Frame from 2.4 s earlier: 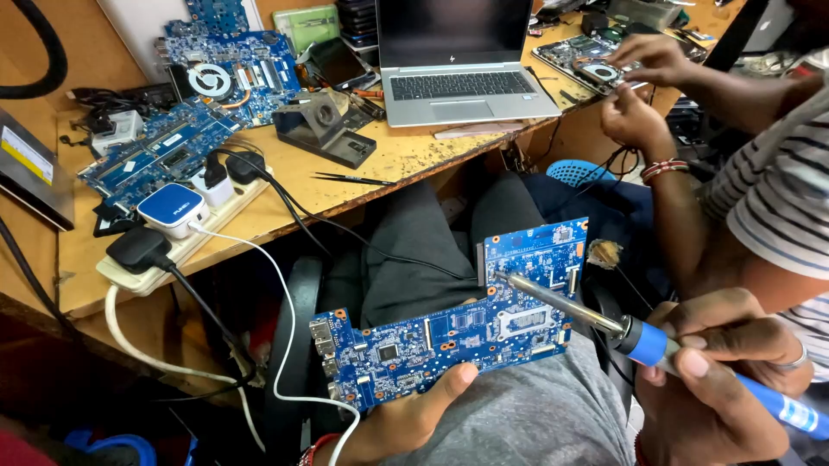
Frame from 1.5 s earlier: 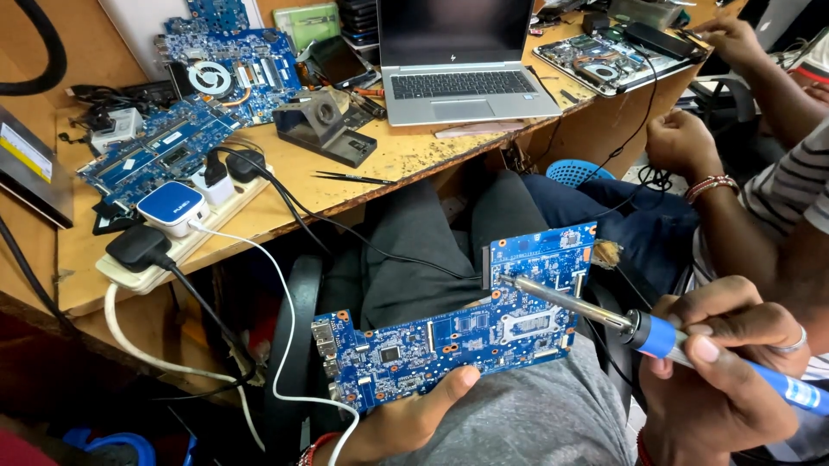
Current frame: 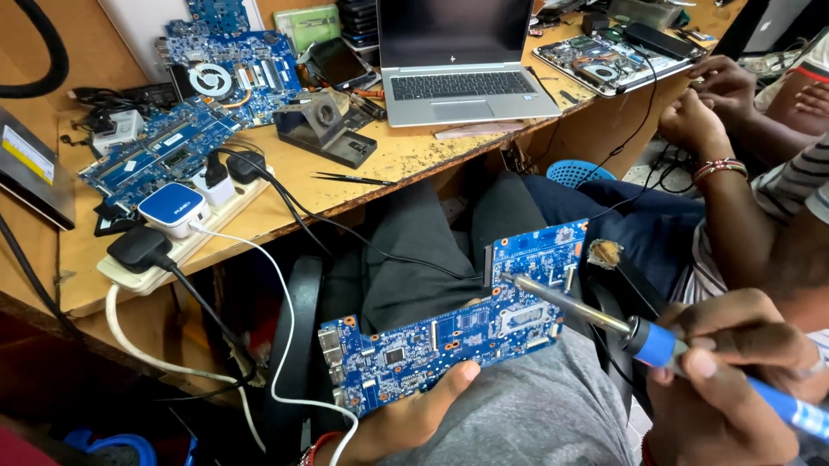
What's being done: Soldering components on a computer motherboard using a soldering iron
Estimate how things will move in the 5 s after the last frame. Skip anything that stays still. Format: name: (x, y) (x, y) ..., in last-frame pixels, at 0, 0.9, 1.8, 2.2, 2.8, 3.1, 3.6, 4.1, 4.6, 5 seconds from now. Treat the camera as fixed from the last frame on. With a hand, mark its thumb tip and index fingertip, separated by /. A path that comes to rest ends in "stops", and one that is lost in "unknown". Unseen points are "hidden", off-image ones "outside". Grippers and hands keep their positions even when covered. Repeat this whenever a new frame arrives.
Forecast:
blue L-shaped motherboard: (466, 338) (462, 336) (457, 336) (458, 338) (460, 337) (459, 331) (455, 330) (448, 331) (456, 334) (456, 335)
blue-handled soldering iron: (655, 346) (705, 366) (661, 320) (666, 332) (660, 329) (645, 315) (641, 315) (637, 313) (650, 321) (649, 319)
left hand: (477, 377)/(469, 328) (462, 363)/(457, 303) (464, 372)/(456, 323) (467, 372)/(468, 315) (465, 374)/(457, 319) (462, 364)/(457, 314) (459, 365)/(455, 321) (458, 363)/(453, 311) (466, 369)/(460, 317) (467, 368)/(460, 320)
right hand: (694, 366)/(704, 365) (731, 409)/(763, 386) (705, 368)/(723, 358) (702, 381)/(732, 387) (687, 369)/(715, 386) (685, 365)/(702, 362) (711, 353)/(694, 317) (712, 358)/(702, 320) (726, 369)/(722, 334) (723, 367)/(719, 333)

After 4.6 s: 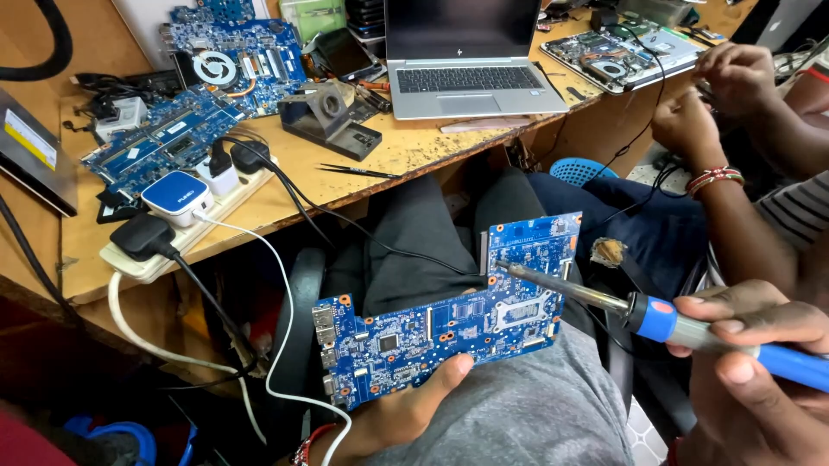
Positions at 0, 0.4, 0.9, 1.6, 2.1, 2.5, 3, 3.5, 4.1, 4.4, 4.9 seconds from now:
blue-handled soldering iron: (657, 320) (656, 318) (653, 318) (650, 314) (651, 313) (656, 312) (658, 297) (653, 287) (650, 281) (647, 278) (646, 274)
right hand: (734, 369)/(730, 334) (731, 367)/(727, 333) (729, 366)/(726, 333) (725, 361)/(718, 325) (726, 362)/(720, 329) (736, 357)/(724, 324) (736, 327)/(719, 301) (721, 309)/(710, 285) (714, 298)/(702, 278) (710, 291)/(701, 271) (705, 286)/(693, 265)

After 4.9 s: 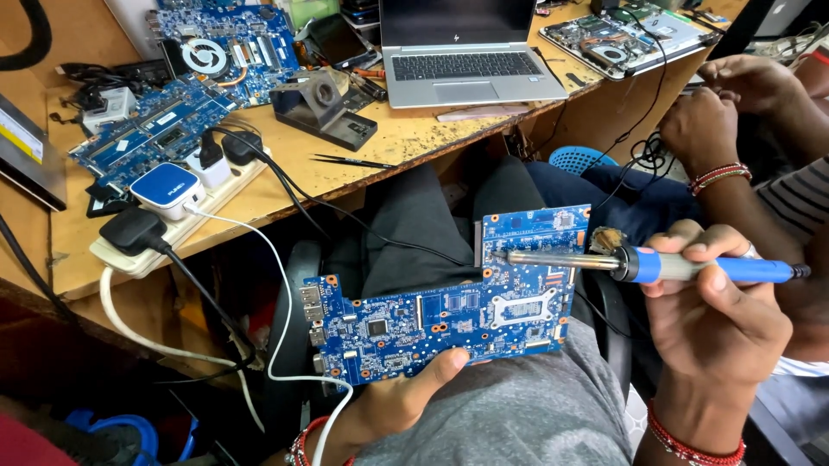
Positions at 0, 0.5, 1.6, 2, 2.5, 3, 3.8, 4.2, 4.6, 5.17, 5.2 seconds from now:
blue L-shaped motherboard: (453, 322) (468, 325) (464, 327) (464, 328) (464, 332) (465, 329) (466, 329) (468, 332) (468, 335) stops
blue-handled soldering iron: (646, 265) (713, 302) (690, 315) (685, 312) (688, 311) (690, 311) (691, 311) (694, 311) (698, 310) (710, 310) (709, 310)
left hand: (462, 353)/(465, 310) (472, 358)/(480, 323) (468, 367)/(465, 333) (471, 364)/(472, 322) (474, 369)/(480, 331) (474, 365)/(482, 320) (474, 363)/(486, 326) (474, 361)/(487, 313) (476, 368)/(489, 312) (477, 362)/(491, 312) (477, 361)/(490, 311)
right hand: (707, 277)/(695, 256) (791, 326)/(776, 307) (742, 347)/(755, 320) (739, 343)/(752, 317) (735, 335)/(755, 314) (745, 333)/(757, 311) (745, 333)/(754, 316) (754, 335)/(755, 310) (757, 326)/(757, 309) (769, 307)/(771, 315) (769, 306)/(773, 315)

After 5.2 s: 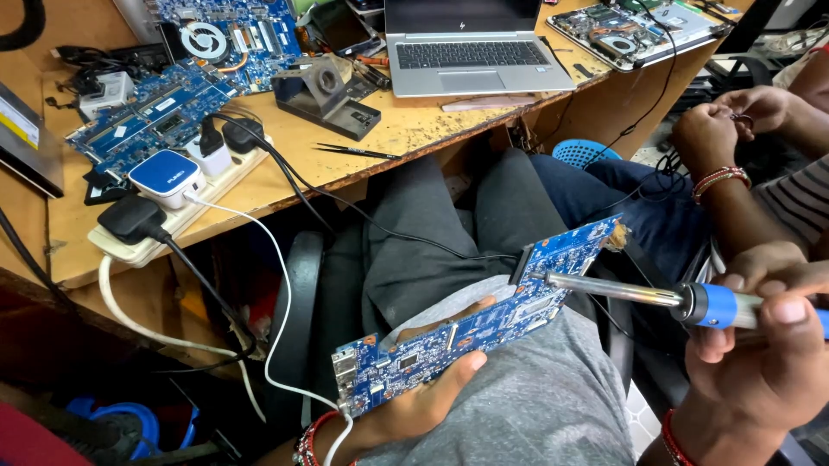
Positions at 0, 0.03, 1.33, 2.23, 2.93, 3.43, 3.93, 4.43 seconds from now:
blue-handled soldering iron: (718, 307) (717, 307) (717, 333) (694, 333) (704, 339) (693, 338) (681, 350) (698, 339)
left hand: (481, 356)/(496, 306) (481, 355)/(495, 305) (476, 356)/(483, 331) (478, 354)/(483, 322) (476, 353)/(485, 323) (477, 353)/(485, 321) (478, 356)/(480, 315) (479, 356)/(481, 323)
right hand: (779, 304)/(781, 312) (779, 303)/(782, 312) (785, 373)/(789, 342) (756, 371)/(767, 346) (768, 379)/(771, 358) (749, 380)/(759, 361) (741, 392)/(753, 368) (757, 384)/(767, 365)

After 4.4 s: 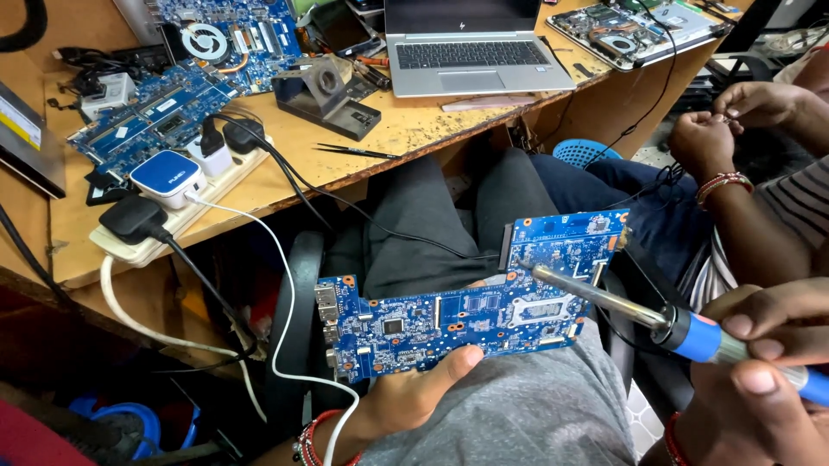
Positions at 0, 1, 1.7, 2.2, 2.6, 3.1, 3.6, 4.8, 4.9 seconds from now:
left hand: (479, 356)/(481, 323) (479, 349)/(480, 309) (476, 348)/(478, 304) (478, 350)/(486, 313) (478, 353)/(480, 312) (478, 354)/(479, 322) (479, 351)/(484, 323) (478, 350)/(482, 314) (478, 352)/(480, 317)
right hand: (758, 384)/(768, 364) (741, 378)/(754, 355) (757, 377)/(767, 362) (760, 383)/(766, 361) (752, 381)/(760, 359) (757, 382)/(763, 357) (758, 384)/(763, 359) (753, 379)/(761, 358) (747, 377)/(758, 356)

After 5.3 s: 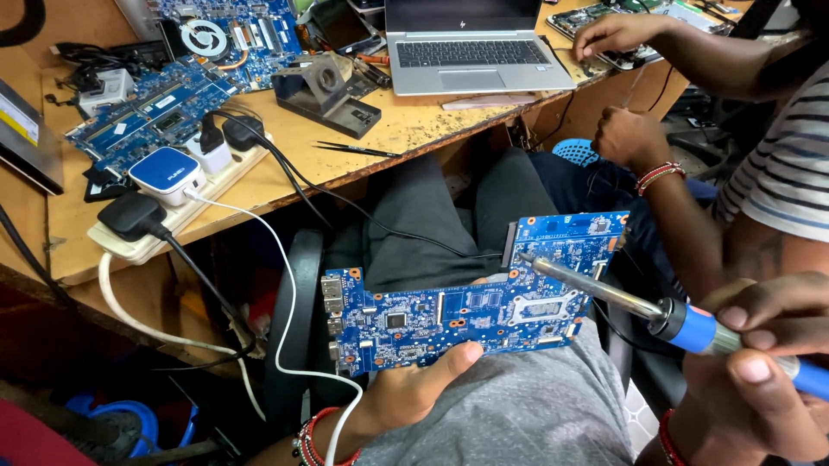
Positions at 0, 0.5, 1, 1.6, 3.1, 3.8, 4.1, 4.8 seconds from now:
blue L-shaped motherboard: (473, 317) (473, 316) (472, 317) (473, 320) (466, 297) (458, 288) (465, 296) (469, 301)
blue-handled soldering iron: (694, 330) (691, 331) (695, 330) (701, 328) (788, 349) (768, 291) (687, 291) (682, 292)
left hand: (478, 348)/(483, 317) (477, 347)/(486, 312) (473, 354)/(481, 334) (480, 351)/(490, 314) (475, 333)/(472, 299) (465, 325)/(438, 274) (469, 332)/(453, 295) (471, 333)/(464, 300)
right hand: (754, 371)/(761, 354) (753, 370)/(755, 354) (755, 370)/(761, 349) (765, 360)/(764, 342) (776, 344)/(815, 345) (808, 341)/(802, 305) (732, 327)/(755, 311) (734, 319)/(748, 308)

